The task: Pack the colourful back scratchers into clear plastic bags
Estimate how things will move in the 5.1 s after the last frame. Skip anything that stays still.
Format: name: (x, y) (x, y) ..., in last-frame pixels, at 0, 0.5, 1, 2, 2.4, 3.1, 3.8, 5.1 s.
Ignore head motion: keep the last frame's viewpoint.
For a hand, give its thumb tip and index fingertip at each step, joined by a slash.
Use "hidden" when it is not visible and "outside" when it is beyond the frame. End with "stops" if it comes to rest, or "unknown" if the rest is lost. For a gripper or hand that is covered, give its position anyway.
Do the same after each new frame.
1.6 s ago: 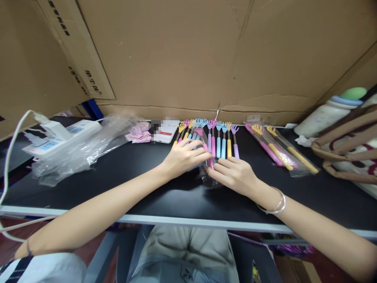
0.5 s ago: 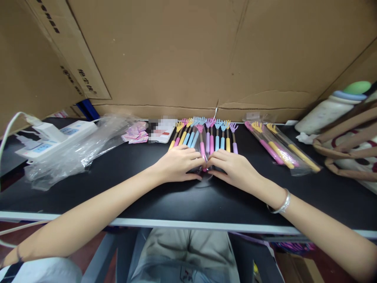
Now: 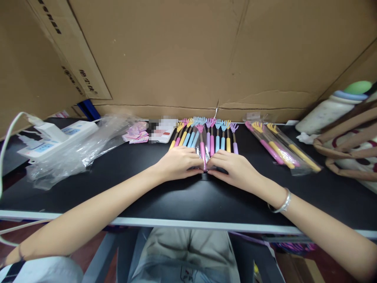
left hand: (204, 170)/(199, 167) (201, 165)/(199, 163) (201, 163)/(202, 159) (199, 164)/(203, 159) (199, 163)/(203, 160) (199, 163)/(201, 161) (200, 162)/(199, 157) (194, 169)/(196, 167)
right hand: (210, 170)/(208, 169) (209, 164)/(211, 164) (210, 163)/(210, 163) (211, 163)/(207, 162) (211, 164)/(207, 162) (210, 163)/(207, 163) (209, 164)/(207, 160) (211, 171)/(208, 171)

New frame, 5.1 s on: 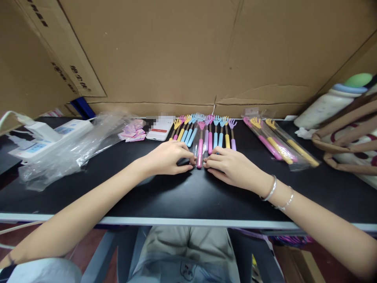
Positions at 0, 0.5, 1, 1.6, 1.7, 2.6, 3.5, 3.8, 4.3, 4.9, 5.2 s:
pink back scratcher in clear bag: (201, 142) (200, 143) (200, 142) (200, 142) (200, 142) (201, 142) (202, 141) (202, 140) (203, 137) stops
left hand: (192, 167)/(194, 164) (189, 169)/(195, 165) (189, 170)/(194, 169) (191, 170)/(192, 170) (191, 170)/(192, 170) (194, 158)/(186, 158) (203, 167)/(190, 162) (199, 161)/(192, 161) (197, 161)/(194, 159) (202, 159)/(200, 152) (204, 164)/(206, 159)
right hand: (209, 168)/(206, 169) (212, 168)/(206, 166) (211, 169)/(204, 169) (211, 170)/(204, 171) (211, 170)/(204, 171) (212, 162)/(206, 163) (207, 162)/(210, 163) (207, 162)/(210, 161) (207, 166)/(204, 161) (206, 159)/(205, 149) (210, 151)/(208, 143)

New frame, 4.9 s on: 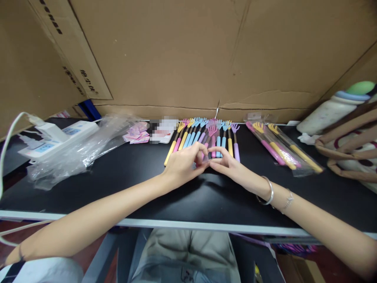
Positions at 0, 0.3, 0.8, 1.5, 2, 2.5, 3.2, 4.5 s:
pink back scratcher in clear bag: (209, 140) (206, 140) (207, 141) (211, 135) (200, 123) (197, 125) (207, 117) (209, 128)
left hand: (206, 163)/(204, 156) (207, 167)/(210, 163) (210, 163)/(210, 163) (206, 161)/(199, 168) (205, 161)/(201, 163) (203, 161)/(200, 162) (209, 161)/(197, 161) (210, 162)/(205, 154)
right hand: (209, 163)/(208, 152) (214, 155)/(211, 147) (210, 163)/(209, 156) (212, 168)/(206, 170) (211, 168)/(210, 160) (210, 168)/(209, 160) (210, 166)/(211, 153) (209, 165)/(210, 154)

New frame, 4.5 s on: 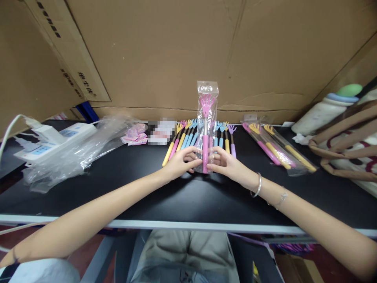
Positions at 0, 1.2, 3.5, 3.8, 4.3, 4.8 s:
pink back scratcher in clear bag: (206, 130) (206, 132) (285, 142) stops
left hand: (207, 162)/(202, 155) (204, 163)/(204, 153) (193, 162)/(204, 168) (193, 163)/(203, 169) (193, 164)/(203, 169) (194, 166)/(198, 168)
right hand: (206, 166)/(207, 154) (208, 165)/(210, 152) (299, 154)/(293, 149) (303, 157)/(298, 152) (284, 143)/(280, 141) (201, 169)/(201, 171)

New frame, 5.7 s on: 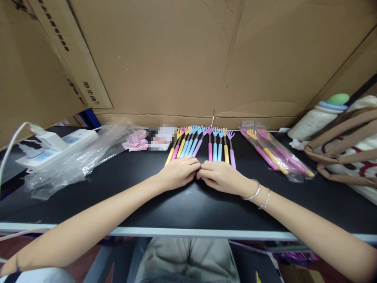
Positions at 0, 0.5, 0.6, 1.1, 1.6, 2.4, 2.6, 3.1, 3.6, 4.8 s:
empty clear plastic bag: hidden hidden hidden hidden hidden (90, 149) (91, 140) (164, 155) (187, 160) (206, 142)
left hand: (196, 171)/(197, 174) (196, 172)/(197, 173) (196, 171)/(197, 173) (196, 171)/(197, 174) (155, 128)/(159, 128) (126, 131)/(118, 135) (120, 119)/(118, 123) (193, 155)/(195, 154) (193, 157)/(191, 153) (174, 146)/(173, 147)
right hand: (203, 176)/(200, 180) (203, 176)/(200, 180) (203, 176)/(200, 179) (203, 177)/(200, 180) (203, 178)/(201, 181) (202, 176)/(201, 179) (203, 176)/(201, 180) (211, 157)/(204, 150) (214, 156)/(212, 158) (249, 128)/(249, 129)

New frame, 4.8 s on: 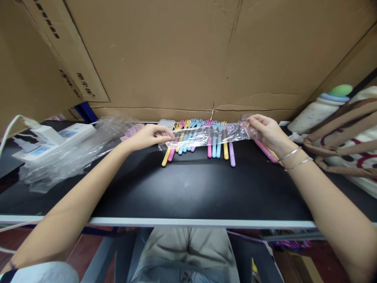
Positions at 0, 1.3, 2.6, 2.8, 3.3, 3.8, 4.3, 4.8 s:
empty clear plastic bag: (205, 135) (220, 153) (209, 141) (197, 144) (204, 136) (179, 151) (169, 162) (168, 158)
left hand: (173, 139)/(172, 140) (190, 147)/(189, 145) (198, 157)/(200, 129) (205, 172)/(205, 133) (188, 145)/(194, 136) (163, 150)/(171, 144) (206, 171)/(209, 145) (201, 166)/(207, 148)
right hand: (249, 120)/(249, 122) (212, 148)/(208, 144) (200, 137)/(198, 118) (186, 112)/(180, 109) (231, 105)/(224, 103) (224, 138)/(227, 140) (210, 151)/(215, 150) (211, 150)/(210, 148)

